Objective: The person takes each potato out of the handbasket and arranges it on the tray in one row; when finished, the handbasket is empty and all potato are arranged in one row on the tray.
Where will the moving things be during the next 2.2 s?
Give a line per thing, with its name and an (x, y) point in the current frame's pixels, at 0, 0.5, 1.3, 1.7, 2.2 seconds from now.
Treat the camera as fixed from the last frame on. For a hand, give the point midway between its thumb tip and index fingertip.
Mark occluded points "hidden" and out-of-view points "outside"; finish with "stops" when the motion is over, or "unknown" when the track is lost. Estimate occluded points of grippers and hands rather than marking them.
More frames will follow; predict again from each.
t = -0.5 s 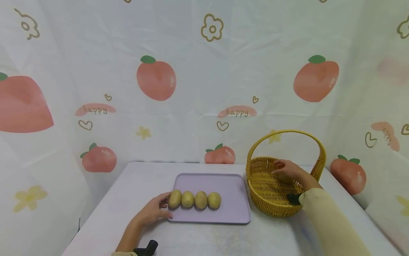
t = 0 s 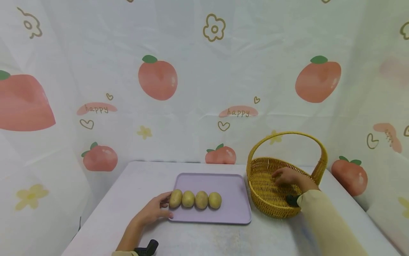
yellow-brown potato: hidden (275, 174) (260, 178) (249, 185) (231, 200)
right hand: (273, 183) (271, 177) (254, 180) (242, 187) (225, 202)

